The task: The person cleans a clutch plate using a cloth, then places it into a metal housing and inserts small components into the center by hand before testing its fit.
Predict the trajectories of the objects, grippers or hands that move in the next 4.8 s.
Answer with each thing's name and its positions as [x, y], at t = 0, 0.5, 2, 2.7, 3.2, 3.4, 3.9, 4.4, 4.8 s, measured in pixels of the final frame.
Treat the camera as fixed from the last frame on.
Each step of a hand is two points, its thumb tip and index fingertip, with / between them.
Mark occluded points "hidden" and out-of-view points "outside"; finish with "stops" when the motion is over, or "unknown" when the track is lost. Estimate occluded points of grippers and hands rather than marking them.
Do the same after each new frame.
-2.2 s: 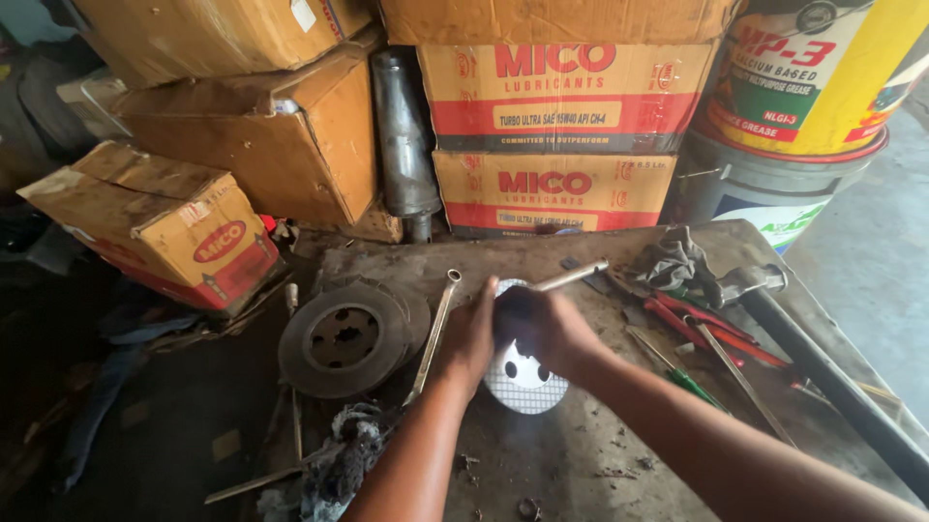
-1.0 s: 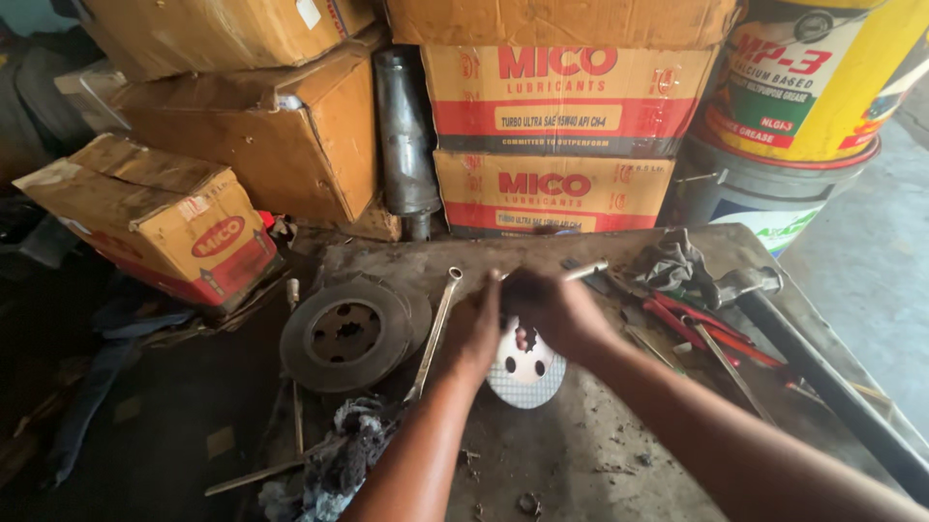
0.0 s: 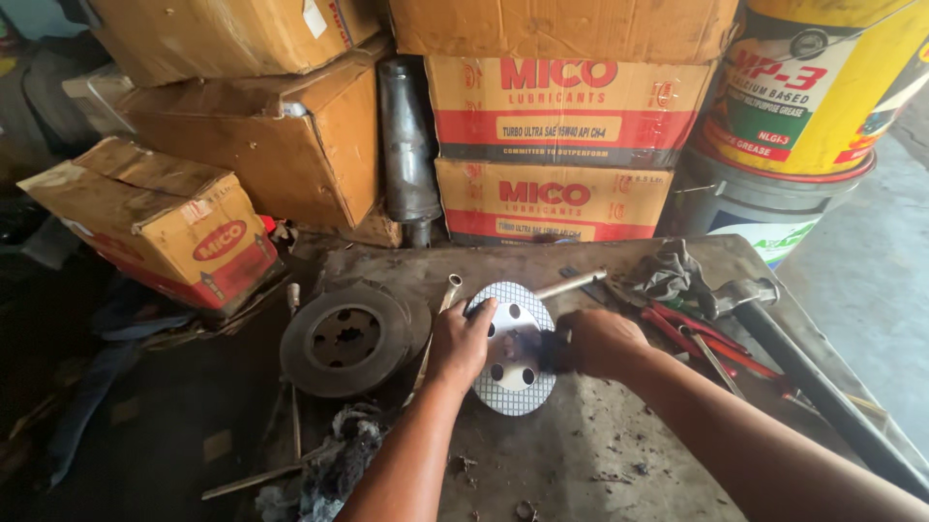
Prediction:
clutch plate with grid lining and orange center: [509, 348] [504, 343] [504, 344] [509, 341] [508, 352] [507, 351] [517, 351] [510, 359] [527, 359]
small dark cloth: [549, 348] [539, 340] [521, 371] [528, 380] [537, 345] [530, 348] [528, 301] [537, 318] [552, 312]
left hand: [493, 302]/[487, 313] [481, 298]/[478, 310] [479, 296]/[483, 314] [481, 296]/[484, 309] [483, 300]/[487, 316] [481, 299]/[484, 315] [493, 302]/[497, 306] [479, 300]/[485, 308] [509, 306]/[506, 313]
right hand: [546, 356]/[558, 347] [539, 342]/[556, 335] [520, 386]/[524, 365] [533, 407]/[535, 374] [539, 367]/[545, 348] [538, 363]/[542, 340] [527, 297]/[539, 285] [543, 328]/[552, 322] [549, 306]/[552, 293]

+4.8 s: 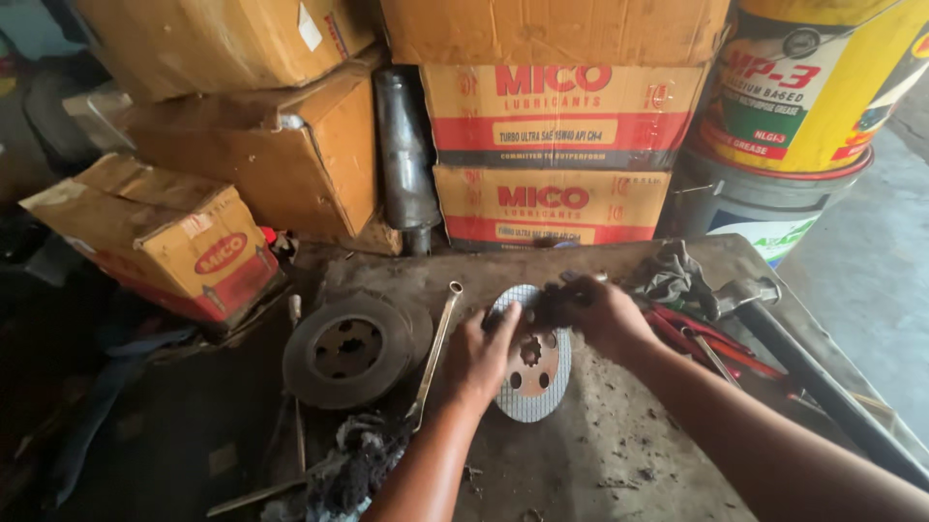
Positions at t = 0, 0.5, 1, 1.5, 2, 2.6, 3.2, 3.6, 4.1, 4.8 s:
clutch plate with grid lining and orange center: [530, 354] [540, 360] [541, 319] [527, 347] [513, 348] [510, 341] [507, 325] [513, 336] [514, 334] [526, 342]
small dark cloth: [555, 306] [567, 305] [586, 272] [545, 276] [529, 285] [546, 283] [497, 373] [513, 328] [541, 301] [536, 297]
left hand: [511, 300]/[508, 307] [528, 319]/[524, 328] [540, 314]/[521, 334] [527, 311]/[517, 329] [521, 300]/[508, 318] [506, 287]/[491, 309] [486, 290]/[492, 318] [498, 285]/[510, 299] [504, 289]/[505, 302] [517, 294]/[507, 304]
right hand: [551, 300]/[554, 286] [576, 304]/[570, 295] [577, 262]/[564, 257] [546, 286]/[535, 273] [528, 294]/[519, 268] [552, 293]/[556, 260] [494, 401]/[504, 382] [501, 343]/[502, 325] [551, 290]/[551, 284] [535, 290]/[540, 281]

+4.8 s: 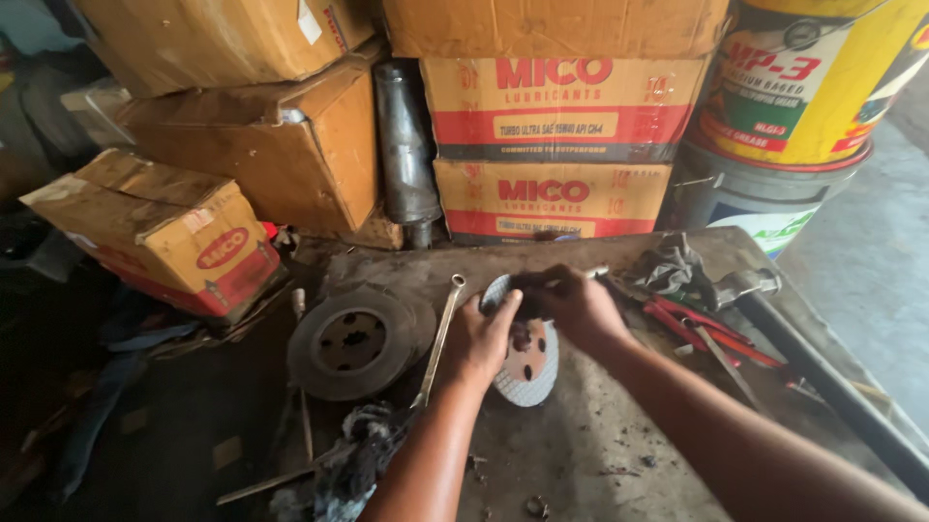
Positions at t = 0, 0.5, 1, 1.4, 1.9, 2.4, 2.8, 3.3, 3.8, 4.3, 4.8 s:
clutch plate with grid lining and orange center: [523, 342] [517, 359] [523, 345] [519, 342] [514, 343] [518, 337] [511, 302] [497, 314] [520, 336] [521, 345] [528, 350]
small dark cloth: [533, 296] [520, 309] [522, 306] [522, 304] [511, 305] [519, 341] [585, 285] [523, 286] [554, 277] [516, 373] [531, 315]
left hand: [513, 293]/[503, 304] [510, 291]/[502, 301] [507, 289]/[503, 296] [495, 289]/[490, 294] [489, 275]/[495, 290] [485, 285]/[492, 301] [453, 258]/[471, 264] [466, 263]/[503, 283] [486, 287]/[494, 295] [486, 288]/[500, 312] [508, 289]/[510, 290]
right hand: [531, 289]/[536, 279] [501, 313]/[505, 297] [523, 292]/[501, 282] [511, 309]/[516, 295] [512, 323]/[500, 302] [511, 366]/[511, 357] [576, 267]/[566, 273] [507, 292]/[509, 277] [558, 278]/[570, 265] [519, 405]/[514, 370] [519, 343]/[516, 305]

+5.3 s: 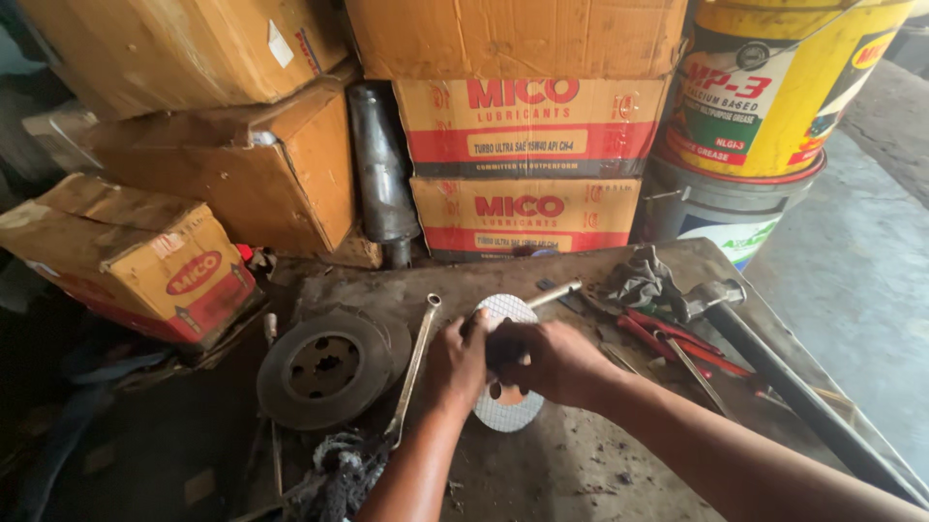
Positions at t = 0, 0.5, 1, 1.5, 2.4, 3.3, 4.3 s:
clutch plate with grid lining and orange center: [505, 368] [513, 358] [514, 366] [513, 369] [510, 369] [512, 364] [522, 356]
small dark cloth: [505, 348] [521, 304] [533, 322] [520, 339] [513, 340] [511, 343] [542, 306]
left hand: [487, 313]/[481, 328] [491, 308]/[487, 318] [498, 323]/[490, 336] [495, 321]/[486, 334] [494, 316]/[484, 326] [483, 304]/[490, 324] [504, 301]/[498, 315]
right hand: [501, 374]/[492, 356] [528, 306]/[533, 285] [523, 328]/[536, 316] [527, 345]/[529, 335] [515, 348]/[510, 327] [504, 349]/[492, 347] [533, 307]/[532, 290]

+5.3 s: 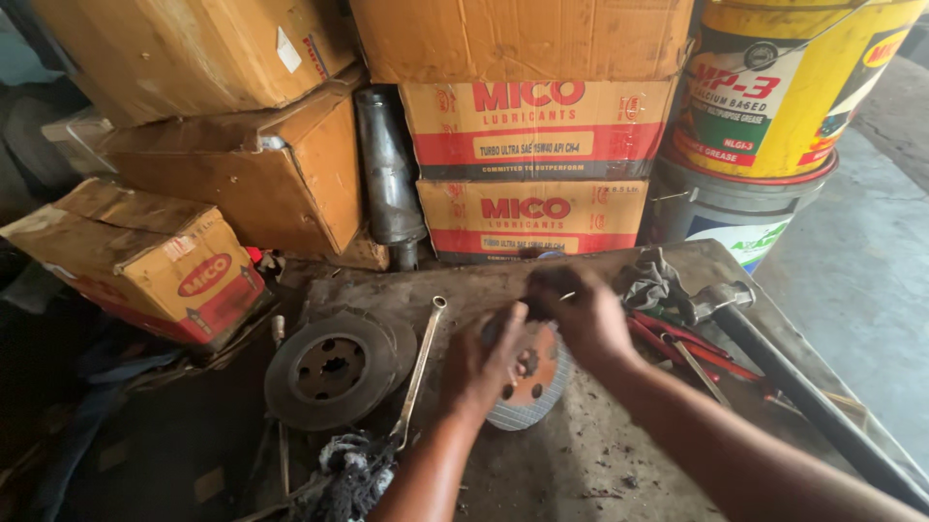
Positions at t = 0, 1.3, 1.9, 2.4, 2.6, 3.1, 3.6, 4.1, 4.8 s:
clutch plate with grid lining and orange center: [527, 364] [520, 359] [523, 359] [521, 348] [520, 351] [511, 372] [523, 360] [518, 373] [519, 343]
small dark cloth: [541, 297] [535, 304] [524, 311] [514, 300] [526, 298] [517, 321] [515, 313] [500, 313] [535, 281]
left hand: [511, 307]/[510, 315] [521, 321]/[508, 342] [516, 321]/[513, 340] [514, 316]/[512, 329] [513, 314]/[514, 326] [520, 322]/[503, 341] [520, 322]/[509, 332] [520, 336]/[515, 347] [512, 322]/[512, 332]
right hand: [527, 299]/[524, 287] [542, 309]/[525, 289] [529, 316]/[511, 299] [516, 291]/[507, 261] [532, 306]/[524, 291] [529, 317]/[515, 299] [527, 304]/[517, 295] [493, 311]/[495, 289] [534, 277]/[527, 260]

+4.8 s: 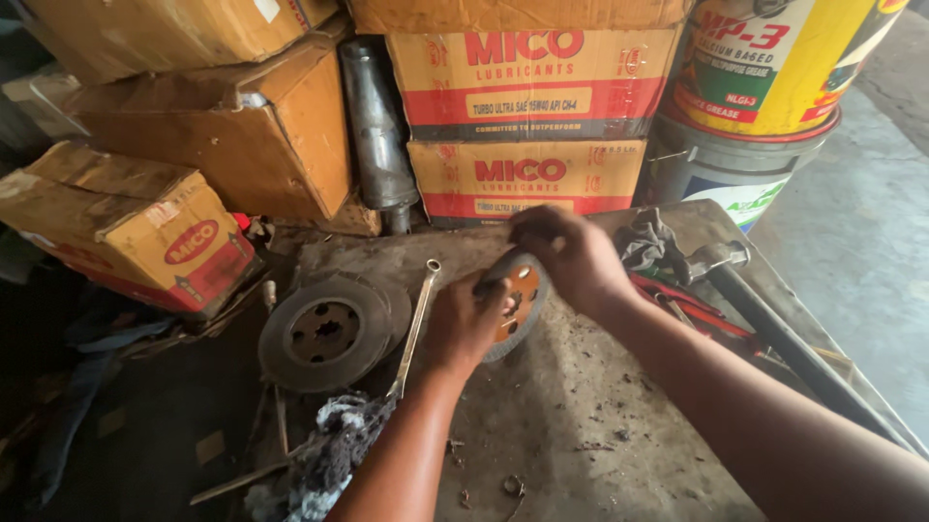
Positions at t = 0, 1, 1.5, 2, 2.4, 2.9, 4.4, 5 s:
small dark cloth: [531, 238] [524, 251] [499, 272] [553, 260] [517, 252] [542, 254] [559, 264] [550, 270]
left hand: [508, 281]/[508, 292] [517, 278]/[502, 301] [508, 276]/[497, 279] [522, 273]/[500, 289] [524, 281]/[504, 284] stops
right hand: [530, 233]/[524, 217] [531, 246]/[520, 226] [493, 264]/[497, 236] [548, 251]/[549, 247] [511, 260]/[508, 228] [539, 250]/[528, 237] [547, 266]/[542, 251] [555, 276]/[538, 246]

